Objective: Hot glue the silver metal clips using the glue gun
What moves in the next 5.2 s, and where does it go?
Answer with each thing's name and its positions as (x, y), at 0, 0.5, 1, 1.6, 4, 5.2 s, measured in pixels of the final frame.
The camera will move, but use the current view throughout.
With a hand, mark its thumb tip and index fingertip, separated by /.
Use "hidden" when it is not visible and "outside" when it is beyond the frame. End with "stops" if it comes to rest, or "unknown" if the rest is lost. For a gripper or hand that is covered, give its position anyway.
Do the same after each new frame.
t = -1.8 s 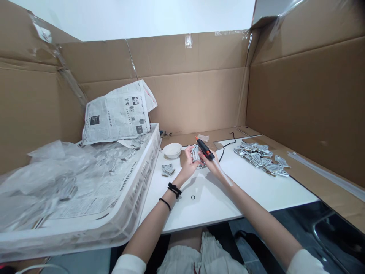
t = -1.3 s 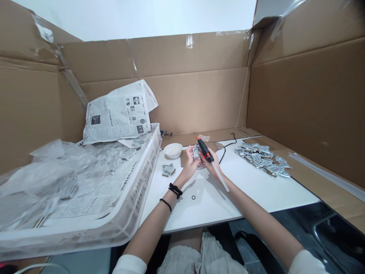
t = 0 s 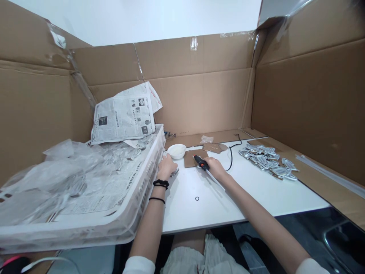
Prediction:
black and orange hot glue gun: (201, 162) (199, 165) (213, 149) (214, 149) (214, 149) (208, 154)
flat silver metal clip: hidden hidden (204, 157) (203, 154) (189, 149) (191, 154)
left hand: (171, 164)/(169, 158) (177, 155)/(177, 156) (199, 155)/(202, 152) (201, 157)/(199, 158) (195, 149)/(194, 151) (196, 154)/(195, 154)
right hand: (204, 168)/(204, 166) (199, 171)/(201, 166) (207, 156)/(209, 156) (206, 153)/(209, 154) (210, 147)/(209, 156) (203, 154)/(207, 163)

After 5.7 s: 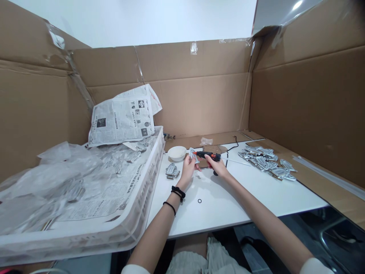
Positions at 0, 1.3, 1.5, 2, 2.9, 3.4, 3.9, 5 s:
black and orange hot glue gun: (209, 156) (225, 149) (229, 149) (227, 148) (212, 151) (226, 145) (226, 145) (220, 147)
flat silver metal clip: (193, 156) (185, 153) (177, 150) (171, 151) (203, 165) (213, 153) (213, 154) (209, 156)
left hand: (198, 156)/(197, 155) (187, 153)/(185, 158) (178, 149)/(178, 154) (170, 149)/(170, 147) (204, 159)/(207, 164) (199, 155)/(206, 173) (195, 152)/(203, 161) (193, 152)/(198, 154)
right hand: (205, 155)/(209, 165) (222, 145)/(220, 155) (227, 146)/(224, 154) (222, 147)/(222, 153) (205, 155)/(207, 163) (219, 146)/(218, 149) (218, 146)/(218, 150) (212, 148)/(212, 153)

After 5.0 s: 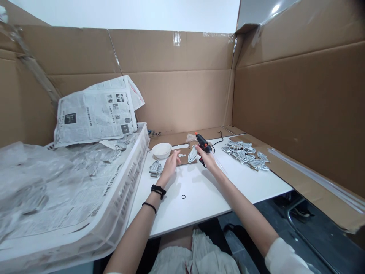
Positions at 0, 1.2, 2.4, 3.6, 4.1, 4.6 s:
black and orange hot glue gun: (203, 144) (194, 153) (195, 153) (194, 152) (213, 143) (207, 145)
flat silver metal clip: (193, 154) (178, 156) (179, 156) (179, 156) (184, 159) (169, 151)
left hand: (177, 150)/(182, 152) (178, 153)/(177, 153) (179, 154)/(178, 154) (179, 154)/(179, 154) (185, 157)/(186, 158) (171, 152)/(169, 146)
right hand: (196, 146)/(196, 150) (189, 153)/(191, 162) (190, 152)/(194, 162) (190, 152)/(193, 161) (206, 143)/(209, 149) unknown

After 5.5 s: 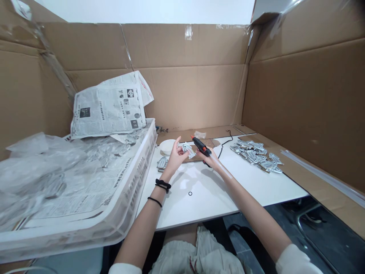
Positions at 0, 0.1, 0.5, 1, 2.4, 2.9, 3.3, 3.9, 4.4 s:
black and orange hot glue gun: (202, 147) (202, 146) (202, 146) (202, 147) (216, 140) (218, 139) (215, 140) stops
flat silver metal clip: (189, 151) (189, 151) (193, 155) (194, 155) (202, 141) (206, 139) (203, 140) stops
left hand: (189, 152)/(180, 138) (189, 152)/(179, 138) (195, 158)/(186, 139) (196, 157)/(184, 139) (205, 163)/(200, 171) (193, 150)/(194, 159) (197, 153)/(198, 162) (188, 148)/(194, 148) unknown
right hand: (196, 151)/(197, 152) (196, 151)/(197, 151) (196, 150)/(197, 152) (196, 151)/(197, 154) (209, 141)/(207, 143) (211, 140)/(210, 142) (208, 141)/(207, 143) stops

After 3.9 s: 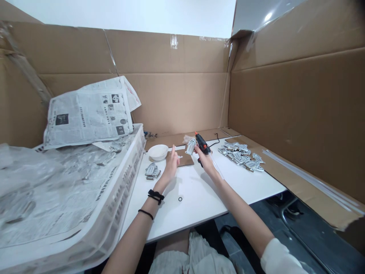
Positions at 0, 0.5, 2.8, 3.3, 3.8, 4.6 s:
black and orange hot glue gun: (202, 145) (202, 145) hidden hidden (199, 151) (190, 154)
flat silver metal clip: (151, 169) (151, 169) (151, 169) (151, 169) (151, 169) (149, 159)
flat silver metal clip: (190, 145) (191, 145) (246, 147) hidden hidden hidden

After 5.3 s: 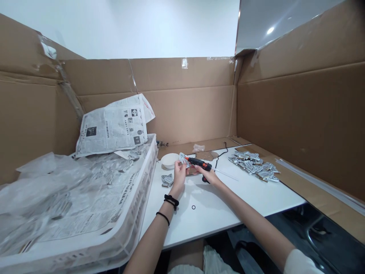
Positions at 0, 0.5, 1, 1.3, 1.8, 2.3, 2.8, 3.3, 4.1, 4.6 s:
black and orange hot glue gun: (200, 164) (201, 164) (202, 163) (202, 163) (201, 163) (202, 163) (201, 163) (209, 156) (237, 157) (237, 151)
flat silver metal clip: (183, 159) (185, 160) (185, 159) (186, 160) (186, 160) (186, 160) (185, 160) (185, 160) (162, 157) (167, 154)
left hand: (187, 162)/(183, 163) (188, 163)/(185, 163) (189, 163)/(185, 164) (189, 163)/(185, 165) (189, 163)/(185, 165) (189, 163)/(185, 165) (188, 164)/(185, 165) (184, 163)/(182, 161) (160, 155)/(155, 155) (170, 154)/(169, 154)
right hand: (195, 167)/(195, 167) (196, 165)/(197, 172) (198, 163)/(199, 174) (198, 162)/(200, 174) (198, 163)/(201, 173) (197, 163)/(202, 174) (198, 163)/(199, 173) (206, 155)/(204, 164) (237, 152)/(233, 157) (231, 148)/(230, 154)

